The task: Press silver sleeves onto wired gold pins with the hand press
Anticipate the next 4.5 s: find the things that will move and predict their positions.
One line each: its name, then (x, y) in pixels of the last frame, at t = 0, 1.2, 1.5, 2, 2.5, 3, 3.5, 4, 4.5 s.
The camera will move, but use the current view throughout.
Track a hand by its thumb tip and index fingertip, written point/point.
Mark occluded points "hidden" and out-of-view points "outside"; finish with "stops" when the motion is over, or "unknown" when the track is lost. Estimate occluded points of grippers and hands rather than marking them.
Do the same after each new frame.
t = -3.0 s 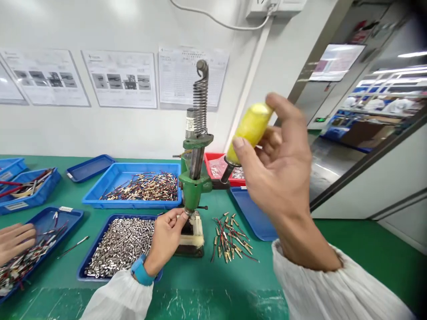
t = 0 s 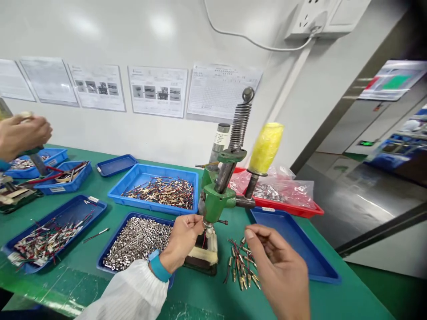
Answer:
wired gold pin: (204, 230) (185, 215) (187, 208) hidden hidden hidden hidden hidden hidden
wired gold pin: hidden hidden hidden (244, 233) (225, 236) (203, 245) (201, 248) (205, 248) (205, 233)
left hand: (214, 220)/(211, 227) (183, 215)/(189, 211) (183, 202)/(184, 199) (170, 213)/(174, 214) (189, 227)/(190, 232) (198, 237)/(199, 240) (199, 240)/(198, 240) (206, 247)/(208, 243) (212, 226)/(212, 226)
right hand: (249, 233)/(248, 230) (257, 235)/(264, 222) (256, 238)/(256, 232) (244, 233)/(244, 237) (227, 238)/(224, 239) (209, 250)/(202, 252) (204, 251)/(198, 253) (210, 249)/(200, 257) (225, 249)/(219, 245)

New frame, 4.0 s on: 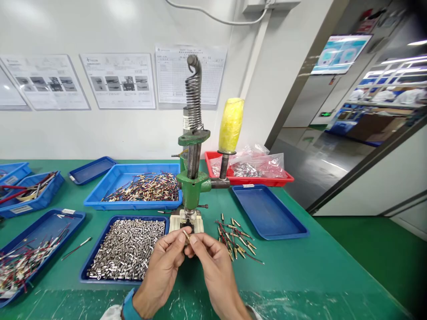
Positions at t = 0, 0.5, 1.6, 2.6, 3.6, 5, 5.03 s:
press lever with yellow handle: (231, 126) (231, 126) (240, 128) (230, 127) stops
wired gold pin: (187, 236) (185, 222) (188, 217) hidden hidden hidden hidden
wired gold pin: hidden hidden hidden hidden (213, 222) (188, 232) (188, 232)
left hand: (186, 234)/(190, 230) (191, 214)/(193, 214) (185, 211)/(188, 209) (146, 194)/(149, 190) (161, 214)/(158, 235) (186, 231)/(190, 228) (187, 231)/(190, 227)
right hand: (190, 235)/(184, 246) (205, 233)/(202, 229) (227, 136)/(248, 100) (231, 219)/(230, 218) (215, 221)/(211, 219) (187, 234)/(182, 237) (187, 234)/(182, 237)

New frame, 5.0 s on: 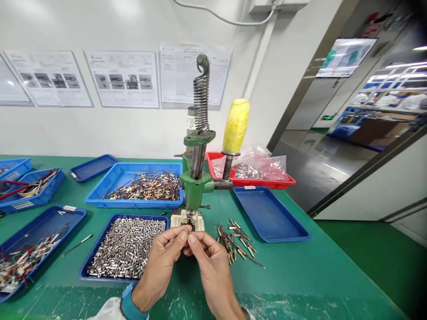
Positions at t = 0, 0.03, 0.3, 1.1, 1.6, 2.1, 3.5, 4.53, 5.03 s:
wired gold pin: (189, 233) (189, 233) (186, 222) (189, 217) (176, 205) hidden hidden hidden hidden
wired gold pin: hidden hidden hidden hidden hidden (223, 224) (184, 235) (190, 228) (190, 218)
left hand: (187, 232)/(191, 228) (188, 231)/(192, 228) (190, 211)/(192, 215) (189, 215)/(194, 214) (174, 195)/(174, 198) (153, 205)/(158, 206) (177, 225)/(179, 247) (191, 221)/(192, 220) (190, 211)/(193, 214)
right hand: (189, 235)/(183, 237) (189, 235)/(183, 237) (211, 228)/(208, 225) unknown

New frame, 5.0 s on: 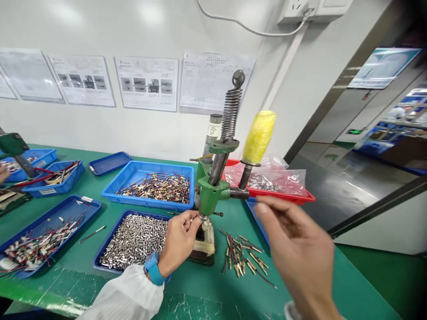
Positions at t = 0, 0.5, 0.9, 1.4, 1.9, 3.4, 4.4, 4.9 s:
press lever with yellow handle: (259, 138) (294, 155) (260, 138) stops
wired gold pin: (202, 222) (204, 223) (195, 215) (187, 215) hidden hidden hidden hidden
wired gold pin: hidden hidden hidden hidden hidden (202, 237) (205, 239) (199, 221)
left hand: (203, 216)/(205, 218) (202, 220)/(206, 221) (196, 211)/(196, 210) (185, 213)/(190, 211) (170, 183)/(168, 184) (196, 230)/(197, 231) (206, 236)/(209, 234) (209, 214)/(205, 218)
right hand: (258, 207)/(258, 202) (271, 141)/(288, 111) (278, 169)/(296, 148) (248, 235)/(251, 221) (254, 235)/(252, 227) (206, 243)/(202, 239) (204, 244)/(201, 242) (232, 241)/(230, 234)

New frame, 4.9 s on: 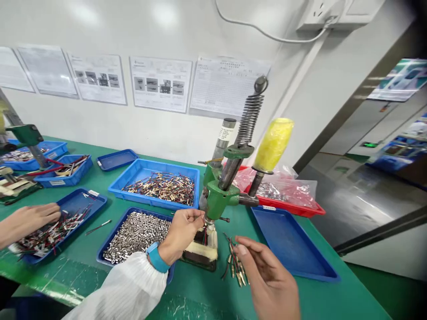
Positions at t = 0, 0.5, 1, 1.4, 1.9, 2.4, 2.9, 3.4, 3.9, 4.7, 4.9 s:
wired gold pin: (204, 224) (207, 225) (205, 223) (183, 212) hidden hidden hidden hidden hidden hidden hidden
wired gold pin: hidden hidden hidden hidden hidden (240, 231) (222, 246) (205, 242) (204, 244) (206, 234) (205, 228)
left hand: (216, 218)/(211, 222) (210, 223)/(209, 223) (208, 220)/(207, 219) (182, 210)/(185, 208) (160, 196)/(160, 188) (167, 210)/(170, 221) (196, 229)/(197, 234) (203, 236)/(208, 239) (203, 237)/(208, 242) (214, 227)/(212, 230) (213, 214)/(211, 223)
right hand: (238, 247)/(236, 240) (268, 151)/(289, 131) unknown

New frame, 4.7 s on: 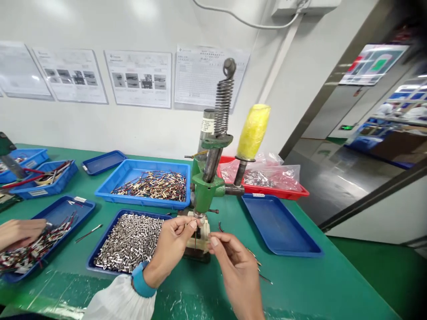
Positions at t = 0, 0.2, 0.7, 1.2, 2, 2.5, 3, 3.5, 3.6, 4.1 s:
press lever with yellow handle: (253, 132) (253, 132) (252, 133) (270, 134) (253, 131) stops
wired gold pin: (196, 228) (195, 222) (198, 218) (197, 216) hidden hidden hidden hidden hidden hidden
wired gold pin: hidden hidden hidden hidden (231, 227) (206, 240) (193, 238) (192, 244) (192, 244) (198, 240)
left hand: (202, 220)/(202, 223) (201, 208)/(201, 217) (197, 215)/(200, 219) (199, 215)/(200, 217) (165, 218)/(171, 215) (179, 225)/(184, 231) (187, 228)/(188, 242) (191, 232)/(193, 253) (192, 231)/(193, 250) (198, 241)/(201, 235)
right hand: (212, 238)/(209, 237) (223, 234)/(220, 232) (242, 136)/(262, 113) (253, 150)/(292, 112) (228, 226)/(229, 227) (211, 240)/(211, 236) (195, 243)/(196, 240) (196, 246)/(191, 245) (195, 246)/(191, 245) (199, 245)/(194, 245)

